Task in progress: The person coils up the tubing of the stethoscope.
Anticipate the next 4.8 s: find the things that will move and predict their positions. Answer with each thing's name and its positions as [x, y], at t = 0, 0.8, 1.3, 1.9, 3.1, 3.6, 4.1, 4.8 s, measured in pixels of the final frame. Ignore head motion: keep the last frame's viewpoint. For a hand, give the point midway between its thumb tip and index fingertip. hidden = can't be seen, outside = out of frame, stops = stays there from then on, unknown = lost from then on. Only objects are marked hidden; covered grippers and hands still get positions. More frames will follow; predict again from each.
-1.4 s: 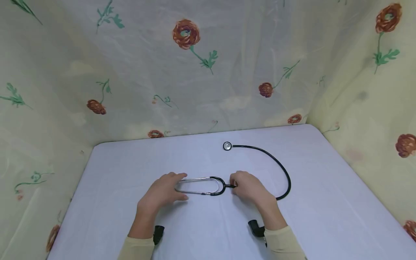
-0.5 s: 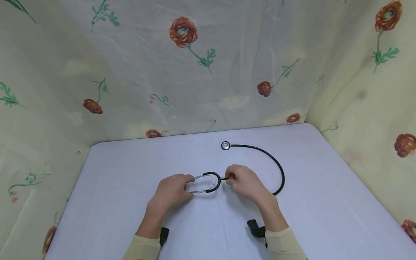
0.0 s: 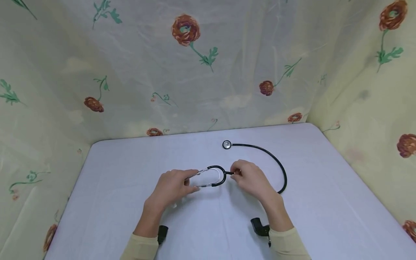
black and silver stethoscope: [225, 173] [208, 157] [210, 162] [223, 179] [225, 186] [219, 176] [211, 165] [198, 164]
left hand: [207, 178] [194, 169] [195, 176] [209, 187] [218, 189] [214, 181] [207, 170] [194, 170]
right hand: [237, 172] [234, 168] [234, 162] [233, 161] [215, 178] [216, 177] [216, 178] [215, 185]

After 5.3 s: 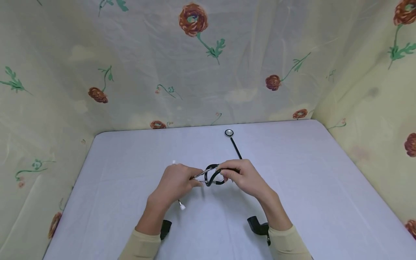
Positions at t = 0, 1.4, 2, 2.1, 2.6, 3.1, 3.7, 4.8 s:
black and silver stethoscope: [214, 173] [227, 175] [210, 156] [206, 154] [202, 157] [211, 169] [230, 190] [220, 176]
left hand: [210, 179] [224, 178] [209, 161] [206, 160] [203, 164] [210, 176] [224, 192] [221, 179]
right hand: [226, 169] [233, 170] [227, 170] [225, 170] [221, 181] [224, 177] [235, 170] [232, 173]

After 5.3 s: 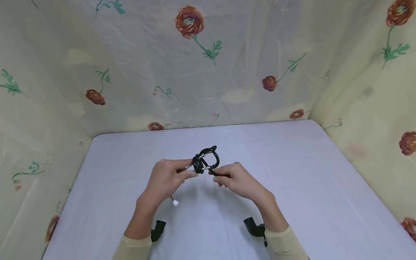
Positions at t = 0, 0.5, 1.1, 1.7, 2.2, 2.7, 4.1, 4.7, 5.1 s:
black and silver stethoscope: [204, 161] [201, 160] [205, 167] [224, 190] [223, 185] [208, 158] [202, 153] [206, 155] [206, 155]
left hand: [206, 166] [202, 164] [207, 172] [222, 191] [222, 185] [210, 165] [204, 160] [208, 163] [208, 164]
right hand: [219, 174] [220, 178] [221, 180] [230, 172] [232, 170] [228, 171] [219, 165] [221, 160] [221, 160]

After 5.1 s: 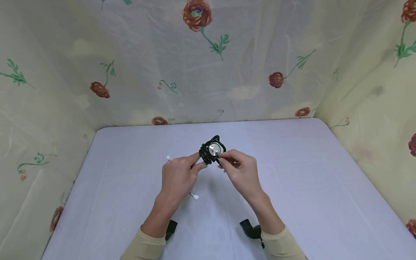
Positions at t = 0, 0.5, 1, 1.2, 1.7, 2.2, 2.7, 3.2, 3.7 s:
black and silver stethoscope: [211, 152] [212, 152] [215, 154] [215, 154] [216, 154] [214, 155] [213, 157] [212, 168] [209, 173]
left hand: [212, 161] [213, 161] [216, 162] [215, 162] [216, 162] [215, 163] [213, 167] [213, 174] [210, 176]
right hand: [226, 157] [228, 157] [230, 158] [230, 157] [231, 157] [230, 157] [232, 156] [241, 153] [241, 155]

